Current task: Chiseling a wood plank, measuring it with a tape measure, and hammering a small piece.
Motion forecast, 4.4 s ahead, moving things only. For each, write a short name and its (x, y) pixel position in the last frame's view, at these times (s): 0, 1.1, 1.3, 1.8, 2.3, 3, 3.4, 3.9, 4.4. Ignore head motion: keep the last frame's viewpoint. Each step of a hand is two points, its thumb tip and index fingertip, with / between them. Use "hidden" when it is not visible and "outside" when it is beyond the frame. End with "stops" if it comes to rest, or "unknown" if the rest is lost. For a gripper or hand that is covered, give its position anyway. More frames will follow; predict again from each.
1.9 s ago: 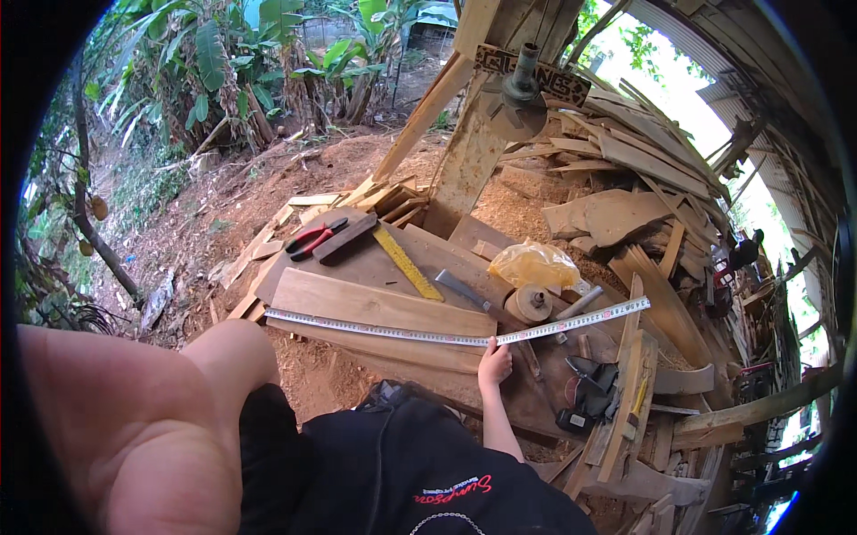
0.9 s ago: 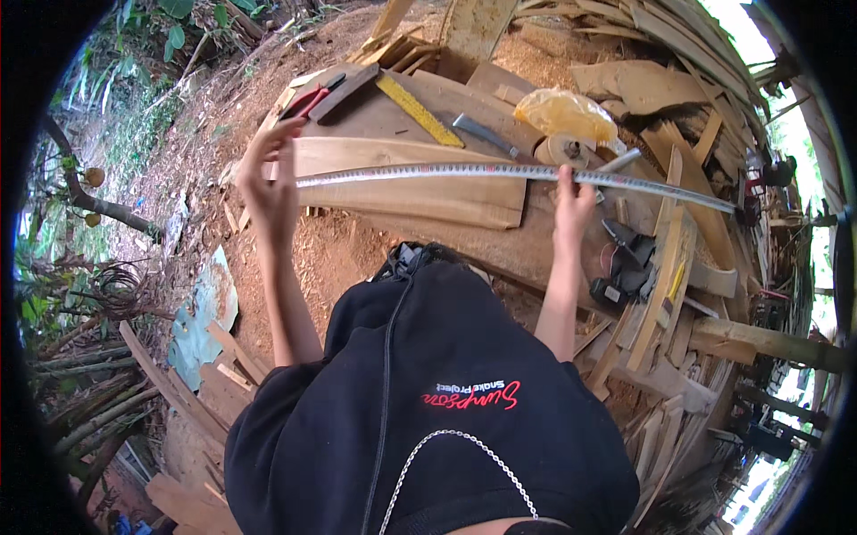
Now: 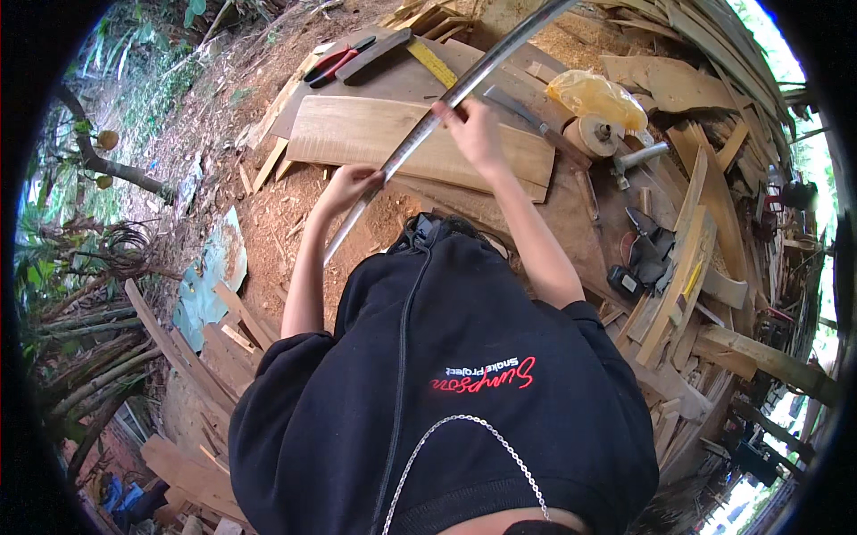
metal measuring tape strip: (431, 123) (362, 189) (377, 174) (534, 186) (525, 273) (515, 261) (514, 249) stops
left hand: (380, 174)/(379, 173) (293, 235)/(298, 227) (308, 169)/(320, 162) (544, 244)/(553, 244) (519, 195)/(530, 167) (517, 187)/(524, 147) (518, 187)/(523, 147) (516, 186)/(519, 154) (518, 197)/(518, 153)
right hand: (439, 104)/(450, 112) (520, 126)/(521, 130) (561, 146)/(563, 145) (550, 270)/(547, 271) (520, 360)/(511, 376) (506, 354)/(494, 368) (532, 292)/(530, 294) (519, 217)/(526, 224) (517, 217)/(526, 225)

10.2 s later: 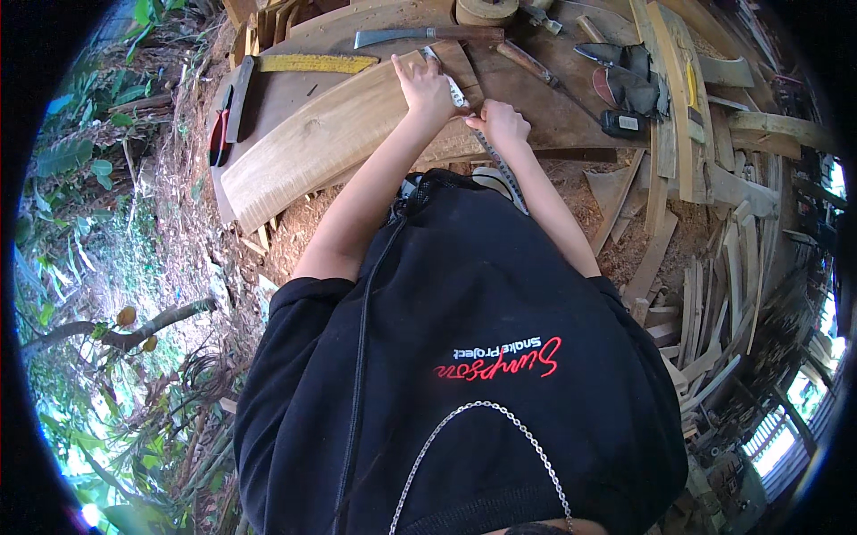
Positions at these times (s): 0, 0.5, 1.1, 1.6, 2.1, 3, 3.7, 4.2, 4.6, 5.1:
metal measuring tape strip: (493, 154) (494, 150) (516, 162) (567, 155) (578, 170) (567, 173) (574, 164) (550, 161) (315, 159) (203, 80)
left hand: (461, 111)/(438, 79) (459, 110)/(438, 79) (457, 68)/(458, 40) (487, 82)/(497, 38) (470, 85)/(478, 72) (456, 91)/(470, 86) (477, 88)/(478, 80) (443, 129)/(440, 119) (294, 188)/(290, 176) (175, 242)/(170, 232)
right hand: (466, 121)/(487, 118) (470, 118)/(489, 116) (479, 101)/(481, 102) (515, 85)/(521, 93) (510, 96)/(523, 103) (508, 99)/(511, 100) (514, 98)/(517, 108) (464, 120)/(480, 121) (418, 99)/(424, 95) (444, 86)/(443, 86)

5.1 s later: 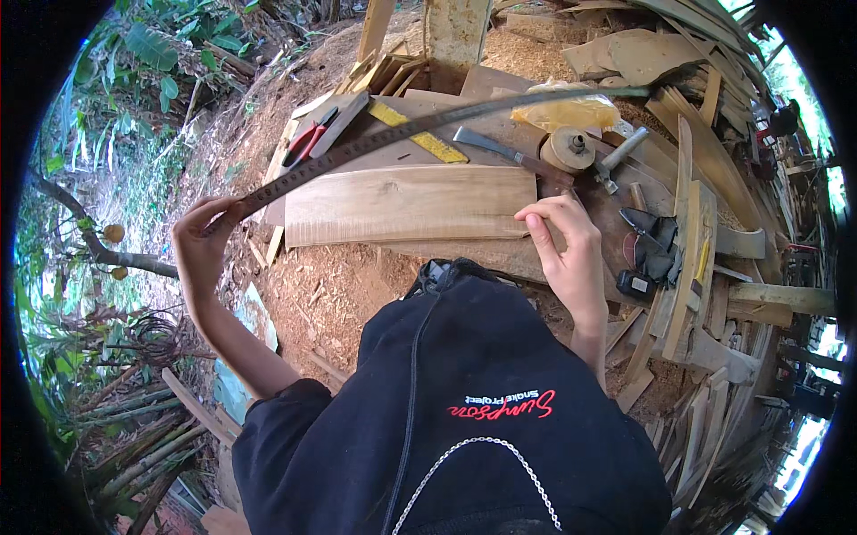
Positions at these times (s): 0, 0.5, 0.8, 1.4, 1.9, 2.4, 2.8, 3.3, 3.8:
metal measuring tape strip: (422, 123) (398, 121) (396, 117) (381, 122) (379, 148) stops
wide light wooden plank: (410, 202) (410, 202) (410, 202) (410, 202) (412, 203) (435, 218) (452, 221) (444, 219) (444, 219)
small dark nail: (403, 156) (403, 156) (403, 156) (403, 156) (403, 156) (403, 156) (403, 156) (398, 155) (499, 221)
left hand: (238, 210)/(238, 198) (267, 196)/(266, 196) (271, 198)/(269, 197) (289, 178)/(286, 166) (359, 195)/(353, 174) (386, 205)/(379, 181) (400, 195)/(395, 178) (397, 157)/(394, 154) (485, 222)/(486, 216)
right hand: (532, 217)/(529, 216) (511, 225)/(511, 225) (502, 235)/(501, 235) (506, 237)/(505, 237) (474, 251)/(481, 219) (501, 264)/(508, 237) (518, 270)/(525, 242) (570, 264)/(568, 251) (594, 257)/(592, 248)

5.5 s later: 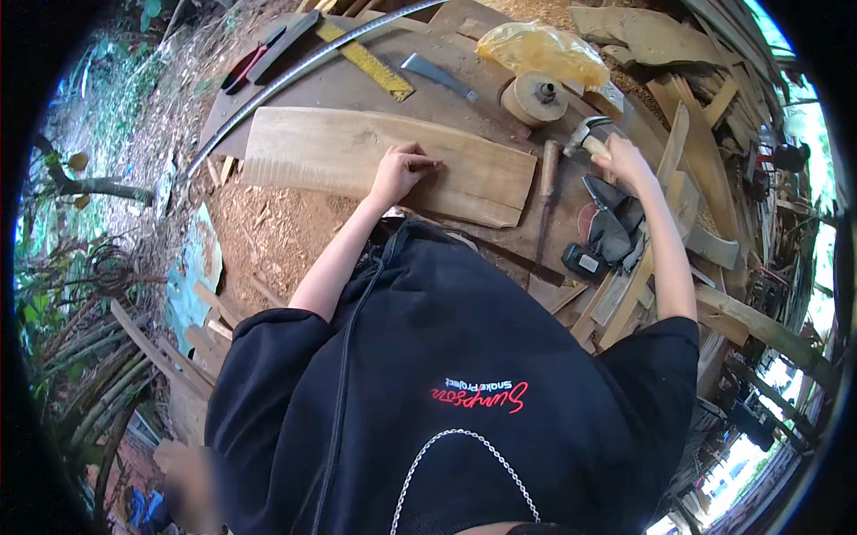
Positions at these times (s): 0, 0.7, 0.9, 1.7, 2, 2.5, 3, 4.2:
claw hammer with wooden handle: (611, 163) (593, 214) (558, 235) (487, 200) (478, 202) stops
left hand: (436, 164)/(438, 157) (442, 166)/(443, 158) (442, 164)/(443, 156) (445, 165)/(448, 156) (445, 165)/(449, 156) (444, 166)/(448, 156) (444, 165)/(447, 157) (445, 174)/(441, 130)
right hand: (595, 158)/(611, 151) (580, 197)/(585, 198) (540, 222)/(544, 219) (464, 181)/(479, 191) (455, 181)/(471, 183) (453, 181)/(470, 184) stops

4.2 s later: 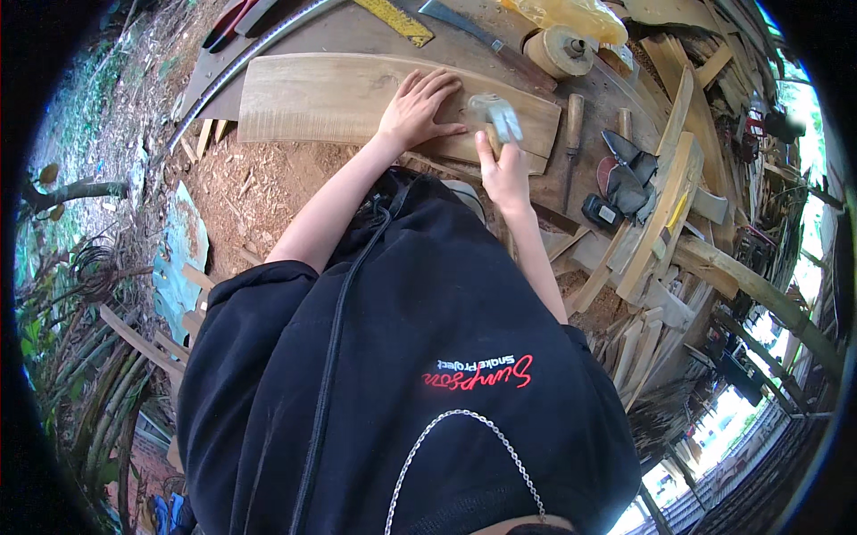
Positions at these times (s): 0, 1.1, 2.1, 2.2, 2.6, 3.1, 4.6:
claw hammer with wooden handle: (498, 154) (519, 167) (544, 202) (544, 203) (542, 206) (543, 209) (498, 153)
left hand: (463, 125)/(457, 79) (460, 121)/(459, 83) (452, 102)/(452, 97) (451, 102)/(453, 97) (450, 102)/(453, 96) (453, 100)/(455, 94) (458, 115)/(460, 107)
right hand: (479, 134)/(490, 139) (505, 141)/(505, 146) (533, 181)/(528, 199) (532, 182)/(526, 200) (532, 186)/(528, 194) (534, 188)/(528, 203) (476, 128)/(489, 141)

